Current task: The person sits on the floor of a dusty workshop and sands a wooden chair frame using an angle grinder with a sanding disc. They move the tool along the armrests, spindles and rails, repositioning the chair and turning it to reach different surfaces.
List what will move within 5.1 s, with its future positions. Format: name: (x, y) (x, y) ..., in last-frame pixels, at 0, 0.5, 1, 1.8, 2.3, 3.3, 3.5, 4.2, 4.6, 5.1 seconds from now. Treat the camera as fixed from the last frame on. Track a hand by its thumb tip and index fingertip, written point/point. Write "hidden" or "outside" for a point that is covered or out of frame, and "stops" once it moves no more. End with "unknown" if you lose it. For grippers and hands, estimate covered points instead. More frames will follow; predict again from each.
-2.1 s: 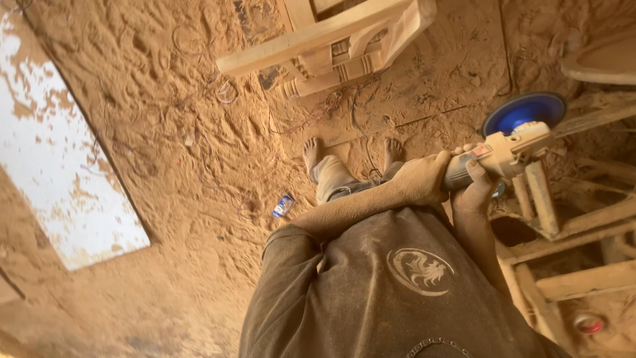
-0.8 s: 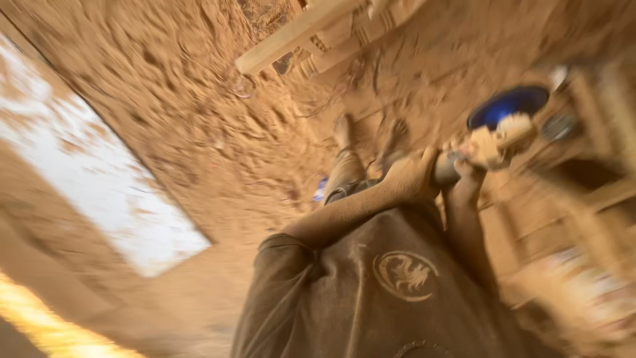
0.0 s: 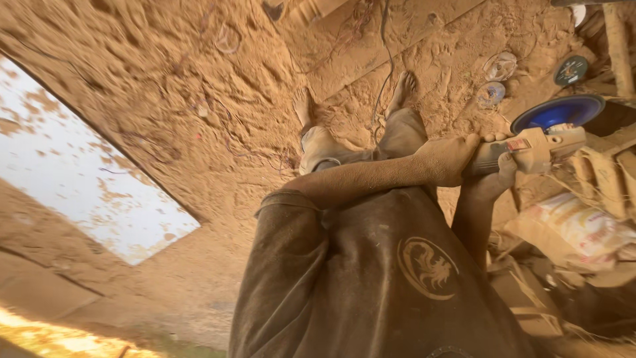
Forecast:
angle grinder with blue sanding disc: (534, 146) (458, 165) (435, 162) (400, 72) (401, 17) outside outside outside outside outside
left hand: (463, 173)/(470, 143) (400, 189)/(405, 159) (373, 185)/(383, 153) (369, 113)/(363, 87) (369, 57)/(364, 32) outside outside outside outside outside
right hand: (504, 157)/(509, 138) (429, 174)/(439, 155) (402, 171)/(415, 157) (389, 83)/(396, 62) (384, 36)/(391, 10) outside outside outside outside outside

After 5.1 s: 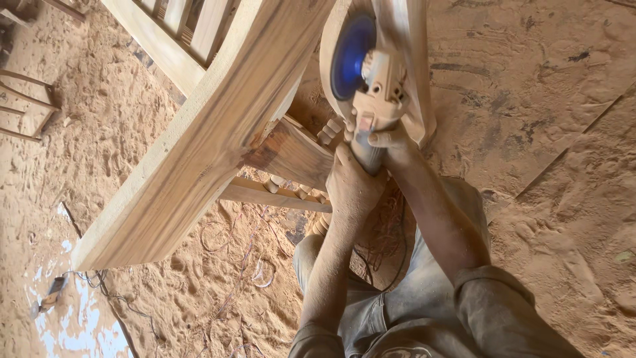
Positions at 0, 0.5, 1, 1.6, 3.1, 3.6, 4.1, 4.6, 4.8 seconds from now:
angle grinder with blue sanding disc: (376, 97) (360, 111) (374, 88) (375, 98) (368, 109) (360, 136) (363, 139) (364, 132) (367, 128)
left hand: (383, 166)/(352, 150) (380, 171)/(346, 160) (385, 159)/(351, 143) (383, 164)/(352, 151) (378, 172)/(348, 158) (376, 187)/(345, 174) (381, 186)/(349, 175) (384, 181)/(349, 168) (386, 180)/(353, 169)
right hand: (366, 140)/(349, 108) (351, 153)/(340, 117) (361, 134)/(350, 99) (366, 144)/(354, 114) (354, 150)/(348, 116) (348, 168)/(338, 133) (352, 173)/(343, 140) (355, 171)/(346, 135) (356, 168)/(348, 130)

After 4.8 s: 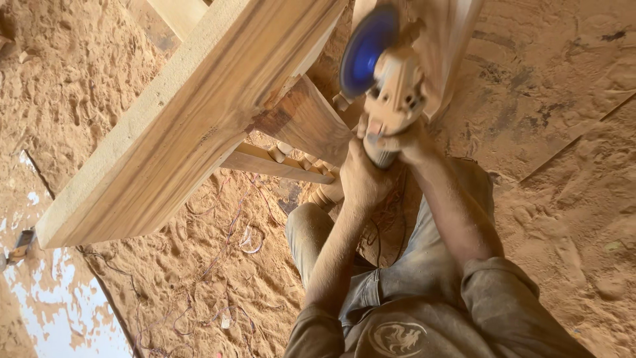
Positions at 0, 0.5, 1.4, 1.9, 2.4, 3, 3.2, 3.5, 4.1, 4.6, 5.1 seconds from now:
angle grinder with blue sanding disc: (390, 94) (390, 117) (373, 84) (377, 95) (380, 124) (374, 129) (366, 104) (377, 128) (380, 139) (378, 132) (370, 133)
left hand: (401, 155)/(365, 140) (398, 172)/(366, 160) (345, 166)/(326, 140) (347, 170)/(326, 140) (351, 189)/(334, 157) (353, 193)/(333, 160) (342, 182)/(323, 157) (355, 192)/(336, 160) (358, 193)/(338, 166) (354, 191)/(337, 164) (351, 192)/(332, 167)
right hand: (375, 140)/(370, 95) (374, 158)/(367, 123) (358, 128)/(353, 97) (359, 132)/(354, 108) (359, 146)/(354, 125) (359, 155)/(354, 130) (352, 146)/(347, 117) (361, 152)/(356, 128) (367, 157)/(363, 134) (364, 153)/(359, 126) (358, 158)/(353, 131)

